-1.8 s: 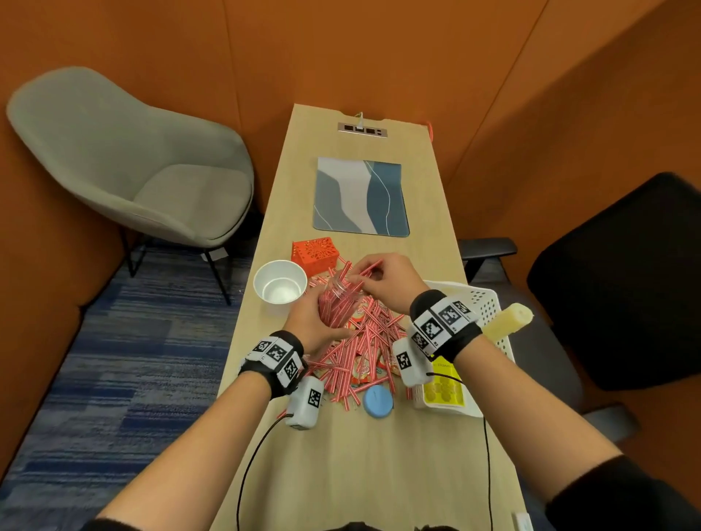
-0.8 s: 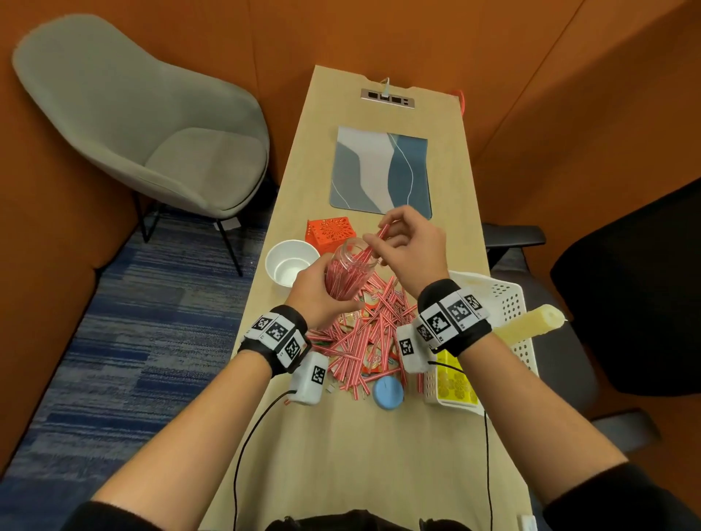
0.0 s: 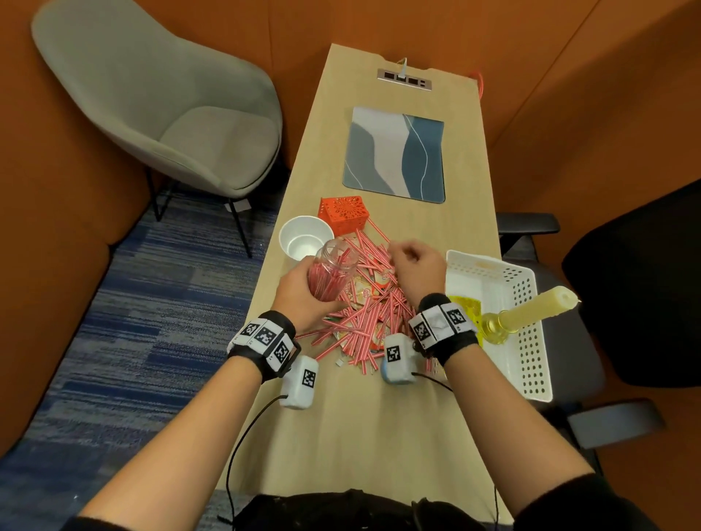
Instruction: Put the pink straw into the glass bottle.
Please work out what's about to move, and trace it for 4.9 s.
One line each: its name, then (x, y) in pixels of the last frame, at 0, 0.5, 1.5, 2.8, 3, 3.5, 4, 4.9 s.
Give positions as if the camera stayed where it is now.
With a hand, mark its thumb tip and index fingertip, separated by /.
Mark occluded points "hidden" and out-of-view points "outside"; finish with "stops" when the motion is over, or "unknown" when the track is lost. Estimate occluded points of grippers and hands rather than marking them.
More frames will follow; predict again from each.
clear glass bottle: (331, 269) (304, 286) (336, 289) (364, 280) (358, 278) (338, 269) (345, 268) (350, 270)
bunch of pink straws: hidden (374, 300) (408, 270) (390, 258) (373, 261) hidden hidden hidden
bunch of pink straws: hidden hidden hidden hidden hidden (383, 240) (375, 236) (416, 224)
left hand: (350, 306)/(329, 268) (319, 323)/(304, 283) (344, 328)/(332, 285) (377, 320)/(364, 270) (371, 315)/(358, 268) (351, 301)/(339, 262) (361, 297)/(348, 260) (363, 304)/(349, 267)
right hand: (386, 245)/(387, 252) (349, 316)/(380, 307) (404, 277)/(409, 279) (383, 262)/(378, 257) (376, 250)/(377, 246) (400, 248)/(390, 217) (371, 251)/(379, 239) (412, 204)/(406, 207)

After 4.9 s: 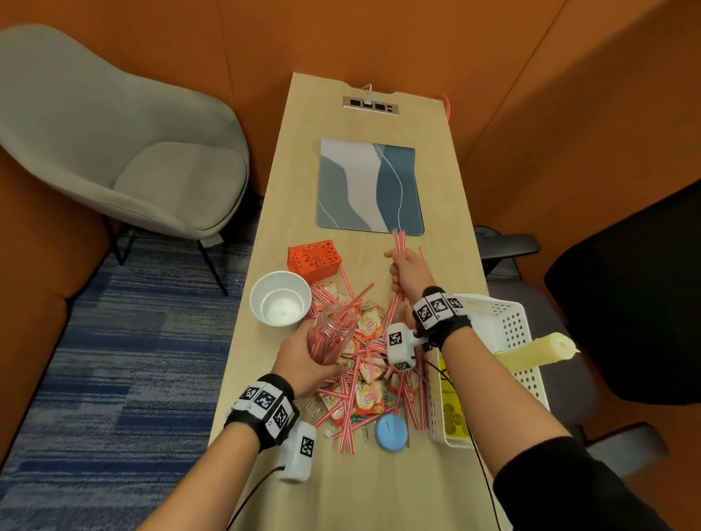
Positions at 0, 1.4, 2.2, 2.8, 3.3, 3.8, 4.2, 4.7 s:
clear glass bottle: (331, 333) (357, 369) (352, 330) (358, 334) (353, 328) (349, 331) (340, 341) (336, 353)
bunch of pink straws: (398, 274) (402, 310) (381, 309) (376, 314) (378, 311) (356, 319) hidden hidden
left hand: (349, 372)/(330, 328) (370, 418)/(351, 353) (371, 371)/(346, 321) (379, 370)/(357, 320) (375, 367)/(349, 315) (373, 366)/(348, 316) (360, 378)/(339, 330) (354, 391)/(329, 338)
right hand: (392, 252)/(385, 256) (407, 256)/(389, 287) (387, 280)/(378, 282) (366, 299)/(361, 297) (388, 283)/(399, 268) (358, 309)/(350, 310) (392, 360)/(406, 339) (405, 358)/(397, 340)

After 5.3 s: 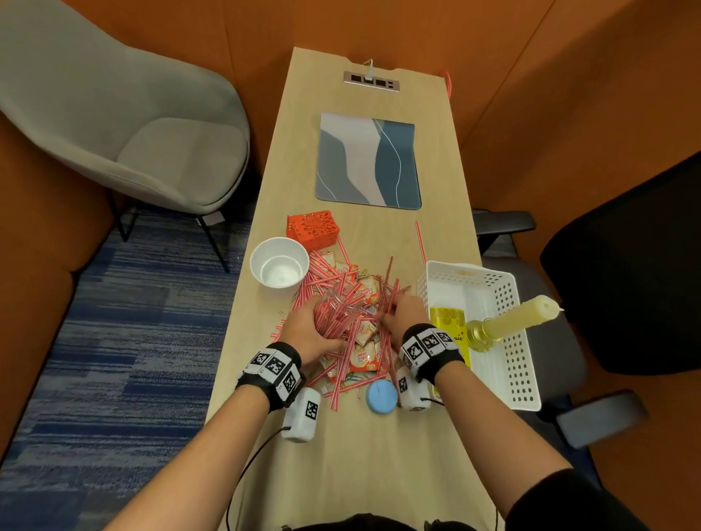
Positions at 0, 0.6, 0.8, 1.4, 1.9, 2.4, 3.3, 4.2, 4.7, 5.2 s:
clear glass bottle: (335, 314) (336, 320) (337, 320) (348, 310) (347, 305) (348, 300) (348, 299) (346, 299) (352, 296) (359, 291)
bunch of pink straws: (390, 305) (406, 267) (406, 260) (380, 271) (375, 285) (371, 282) (391, 266) (392, 256) (369, 268) (374, 263)
left hand: (350, 346)/(327, 298) (347, 352)/(326, 304) (348, 355)/(327, 308) (360, 348)/(342, 300) (360, 341)/(342, 295) (357, 336)/(342, 291) (358, 334)/(342, 287) (358, 334)/(341, 287) (366, 330)/(349, 283) (373, 322)/(355, 279)
right hand: (378, 312)/(390, 317) (396, 268)/(399, 284) (391, 259)/(397, 282) (365, 272)/(371, 277) (361, 283)/(372, 288) (364, 279)/(368, 279) (387, 259)/(393, 256) (403, 239)/(405, 238) (361, 269)/(361, 251) (365, 242)/(362, 239)

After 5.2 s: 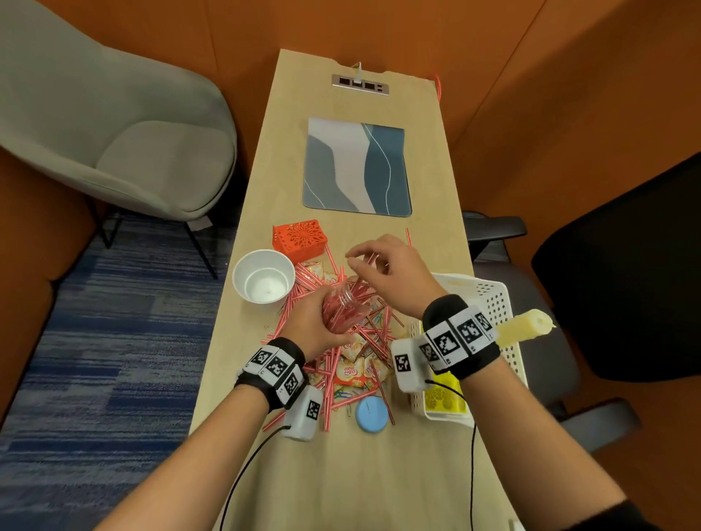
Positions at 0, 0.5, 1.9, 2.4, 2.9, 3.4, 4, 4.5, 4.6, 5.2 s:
clear glass bottle: (346, 307) (328, 296) (304, 307) (308, 305) (293, 329) (297, 330) (331, 330) (337, 325) (338, 320) (350, 318)
bunch of pink straws: (360, 280) (338, 276) hidden hidden hidden hidden hidden hidden hidden hidden
bunch of pink straws: hidden hidden (336, 285) (362, 264) (353, 283) (351, 305) (354, 310) (354, 301) (354, 296) (360, 269)
left hand: (361, 340)/(342, 293) (350, 328)/(328, 287) (327, 339)/(306, 299) (327, 341)/(306, 302) (311, 371)/(293, 310) (313, 376)/(296, 318) (341, 373)/(327, 315) (348, 366)/(333, 315) (351, 360)/(334, 311) (357, 360)/(341, 308)
right hand: (351, 259)/(348, 255) (398, 225)/(387, 226) (351, 291)/(353, 289) (374, 276)/(374, 282) (378, 279)/(387, 283) (383, 303)/(398, 307) (372, 299)/(386, 301) (349, 298)/(357, 293) (345, 293)/(353, 289) (355, 271)/(355, 268)

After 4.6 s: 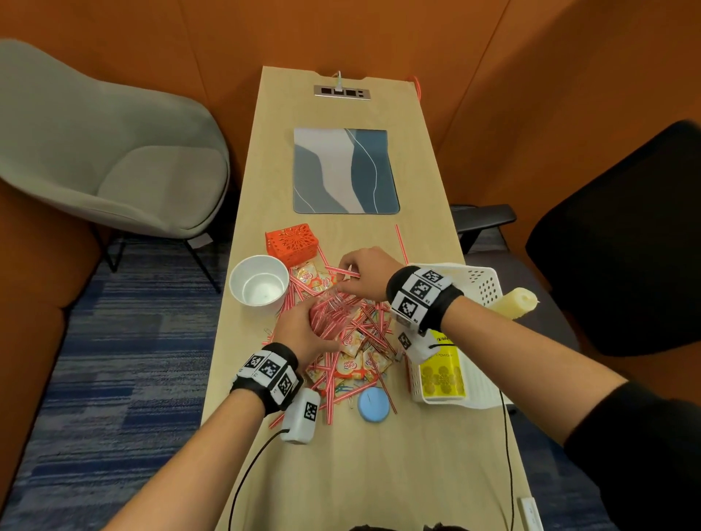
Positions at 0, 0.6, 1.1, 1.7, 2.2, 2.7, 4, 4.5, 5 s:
clear glass bottle: (332, 314) (343, 312) (338, 311) (330, 307) (330, 306) (329, 301) (232, 288) (215, 329) (226, 327)
bunch of pink straws: (344, 289) (348, 264) (344, 259) (334, 242) (347, 227) (338, 278) hidden hidden hidden
bunch of pink straws: hidden hidden hidden hidden hidden hidden (277, 337) (284, 350) (294, 324)
left hand: (346, 351)/(328, 306) (352, 351)/(335, 303) (344, 351)/(328, 303) (349, 342)/(327, 298) (349, 341)/(327, 300) (347, 333)/(324, 294) (268, 312)/(239, 282) (251, 354)/(221, 320) (258, 357)/(228, 318)
right hand: (335, 287)/(342, 283) (343, 266)/(343, 264) (335, 261)/(341, 260) (331, 245)/(325, 249) (349, 229)/(336, 228) (329, 242)/(320, 240) (288, 367)/(280, 327) (302, 350)/(295, 347) (304, 343)/(298, 344)

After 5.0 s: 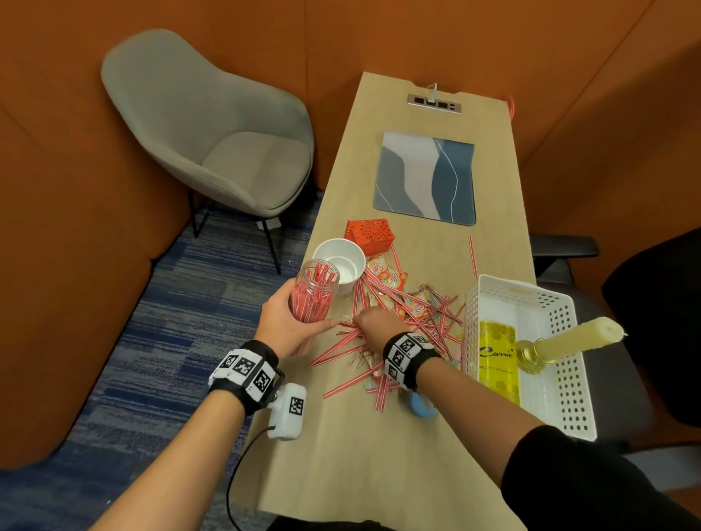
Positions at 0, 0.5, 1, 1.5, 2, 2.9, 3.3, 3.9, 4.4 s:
clear glass bottle: (313, 292) (348, 285) (385, 300) (392, 298) (402, 298) (402, 297) (405, 282) (402, 274) (404, 270)
bunch of pink straws: (363, 308) (438, 281) (473, 262) (487, 223) (491, 201) (442, 235) (443, 258) (424, 245) (424, 234)
left hand: (337, 325)/(315, 286) (370, 319)/(351, 282) (406, 338)/(387, 293) (407, 332)/(390, 290) (416, 331)/(401, 289) (421, 327)/(405, 284) (422, 312)/(404, 273) (421, 303)/(402, 265) (420, 298)/(401, 264)
right hand: (368, 327)/(362, 327) (431, 269)/(421, 277) (469, 257)/(455, 278) (469, 205)/(473, 234) (483, 191)/(470, 216) (434, 226)/(423, 257) (425, 251)/(426, 255) (419, 246)/(421, 241) (417, 231)/(422, 235)

